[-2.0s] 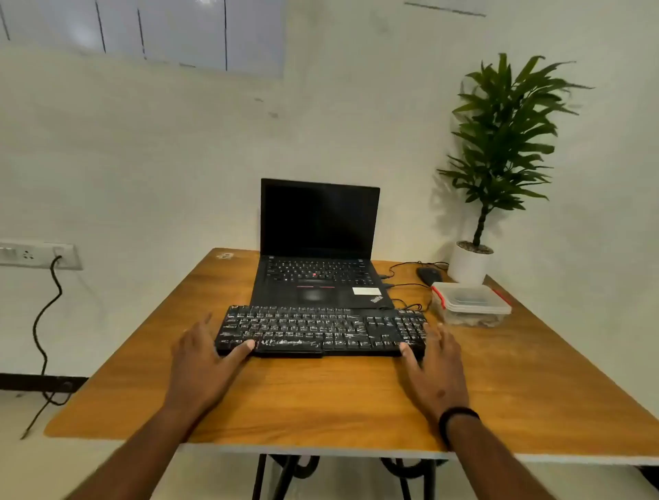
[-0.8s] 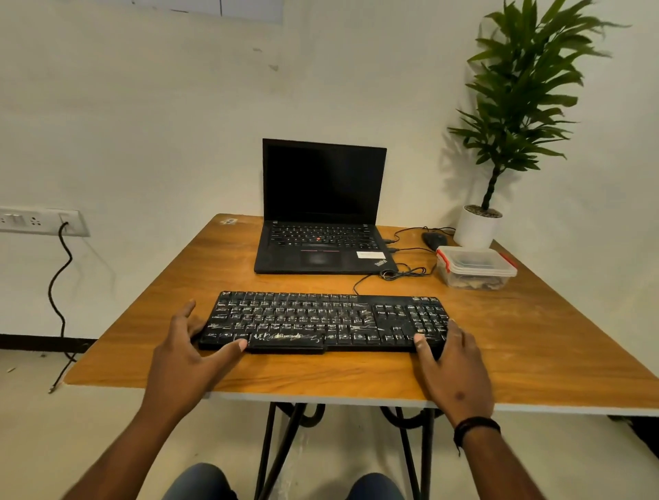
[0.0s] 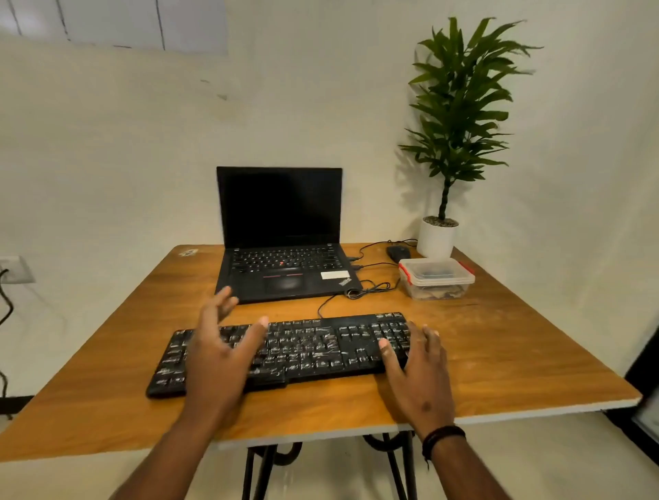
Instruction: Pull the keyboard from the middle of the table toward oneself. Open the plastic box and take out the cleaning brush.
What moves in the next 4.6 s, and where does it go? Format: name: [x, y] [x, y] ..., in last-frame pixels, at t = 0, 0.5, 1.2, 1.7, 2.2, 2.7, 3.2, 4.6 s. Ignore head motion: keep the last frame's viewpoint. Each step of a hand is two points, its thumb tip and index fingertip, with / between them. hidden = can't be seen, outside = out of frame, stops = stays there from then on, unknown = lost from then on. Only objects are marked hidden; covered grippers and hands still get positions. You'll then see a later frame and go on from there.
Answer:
clear plastic box lid: [437, 271] [437, 271] [438, 271] [438, 271] [440, 258] [477, 312] [464, 343] [456, 337]
black cleaning brush: hidden hidden hidden hidden hidden [448, 276] [448, 276] [417, 246]
left hand: [264, 319]/[229, 287] [413, 270]/[396, 269] [398, 271]/[400, 276] [419, 268]/[407, 277] [417, 264]/[409, 263] [422, 314]/[434, 304] [432, 311]/[441, 294] [407, 252]/[401, 233]
right hand: [385, 342]/[411, 318] [465, 273]/[480, 268] [471, 264]/[472, 274] [481, 277]/[479, 278] [475, 261]/[473, 267] [538, 306]/[515, 319] [481, 318]/[490, 307] [408, 252]/[420, 236]

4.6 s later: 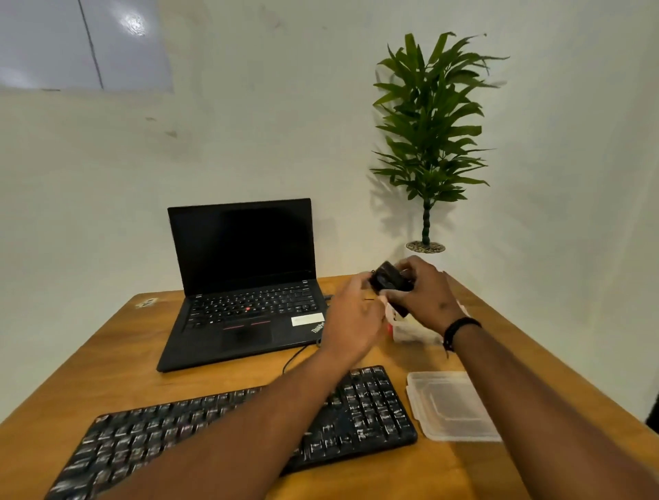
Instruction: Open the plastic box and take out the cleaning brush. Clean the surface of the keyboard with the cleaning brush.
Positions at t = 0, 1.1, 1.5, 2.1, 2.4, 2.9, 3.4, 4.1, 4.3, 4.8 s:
black cleaning brush: [392, 286] [204, 490] [207, 456] [150, 422] [87, 387] [83, 392] [90, 388] [128, 370] [128, 381] [145, 382]
left hand: [379, 295]/[371, 272] [174, 485]/[174, 432] [179, 494]/[148, 421] outside/[59, 397] outside/[57, 395] outside/[50, 395] outside/[55, 396] outside/[57, 396] stops
right hand: [381, 293]/[395, 272] [186, 493]/[202, 464] [198, 448]/[218, 445] [123, 439]/[171, 409] [57, 393]/[89, 372] [58, 403]/[90, 374] [61, 401]/[98, 372] [95, 393]/[128, 358] [98, 397]/[133, 367] [118, 388]/[156, 364]

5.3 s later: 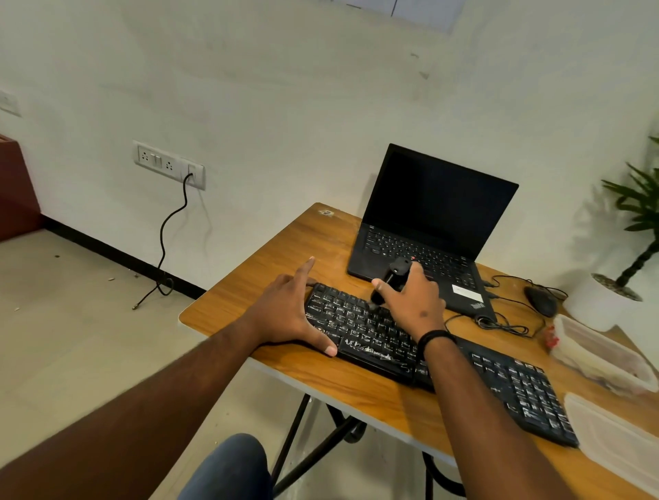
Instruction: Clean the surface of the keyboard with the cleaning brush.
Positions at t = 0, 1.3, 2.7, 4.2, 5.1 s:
black cleaning brush: [390, 281] [427, 294] [330, 276] [377, 294] [351, 285]
right hand: [375, 278]/[397, 276] [410, 289]/[431, 292] [315, 278]/[331, 266] [360, 299]/[378, 286] [342, 268]/[369, 251]

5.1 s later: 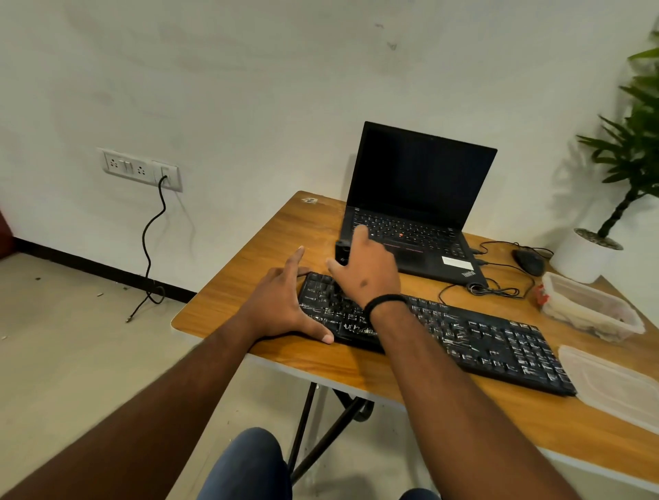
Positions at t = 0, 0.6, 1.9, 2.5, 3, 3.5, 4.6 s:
black cleaning brush: [342, 268] [381, 275] [360, 281] [350, 280] [309, 272] [349, 286] [346, 295]
left hand: [335, 342]/[304, 245] [334, 341]/[304, 247] [334, 342]/[302, 246] [333, 342]/[302, 247] [338, 330]/[321, 282] [332, 343]/[305, 249] [322, 340]/[305, 249]
right hand: [330, 253]/[356, 233] [372, 262]/[392, 249] [350, 262]/[367, 255] [339, 264]/[355, 256] [296, 259]/[317, 250] [337, 268]/[355, 263] [330, 280]/[345, 274]

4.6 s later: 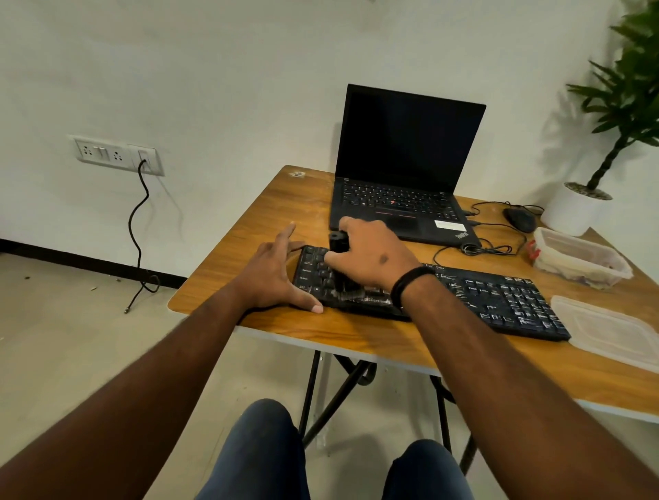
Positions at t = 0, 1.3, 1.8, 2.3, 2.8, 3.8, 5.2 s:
black cleaning brush: [341, 263] [326, 267] [328, 265] [311, 245] [353, 245] [377, 250] [347, 255]
left hand: [321, 309]/[296, 221] [319, 317]/[294, 221] [320, 317]/[296, 223] [322, 320]/[299, 225] [321, 315]/[298, 223] [338, 317]/[314, 227] [339, 317]/[313, 228]
right hand: [324, 248]/[339, 242] [311, 270]/[316, 249] [322, 272]/[320, 260] [305, 260]/[305, 250] [339, 238]/[351, 231] [361, 240]/[379, 237] [338, 236]/[348, 240]

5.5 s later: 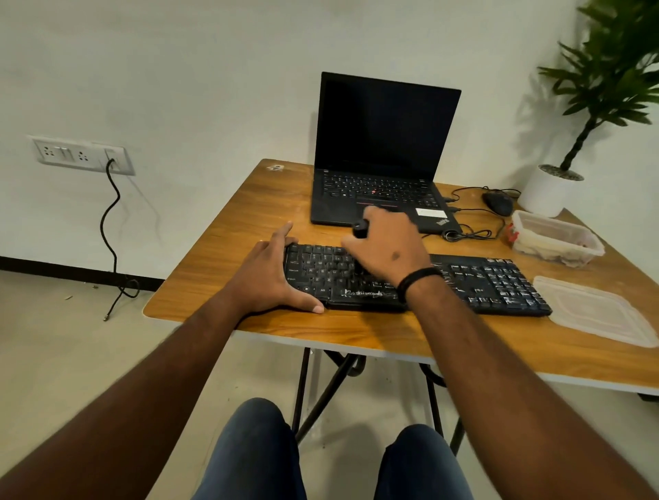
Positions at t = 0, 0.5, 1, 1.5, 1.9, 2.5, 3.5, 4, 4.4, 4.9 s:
black computer keyboard: [410, 278] [414, 280] [427, 282] [424, 281] [422, 281] [423, 281] [423, 282] [425, 281] [430, 280] [423, 280]
black cleaning brush: [361, 243] [389, 256] [376, 259] [344, 262] [341, 270] [343, 274] [382, 264] [406, 273] [385, 256] [382, 235]
left hand: [324, 311]/[294, 221] [325, 311]/[300, 231] [339, 317]/[326, 243] [333, 314]/[327, 247] [328, 313]/[326, 246] [328, 316]/[322, 243] [335, 313]/[323, 241] [335, 314]/[324, 239] [337, 315]/[327, 239] [369, 318]/[359, 243]
right hand: [344, 233]/[358, 231] [377, 237]/[394, 246] [363, 245]/[379, 246] [330, 247]/[348, 252] [324, 254]/[339, 255] [323, 281]/[335, 258] [365, 265]/[376, 253] [390, 267]/[401, 259] [374, 238]/[386, 236] [363, 233]/[378, 217]

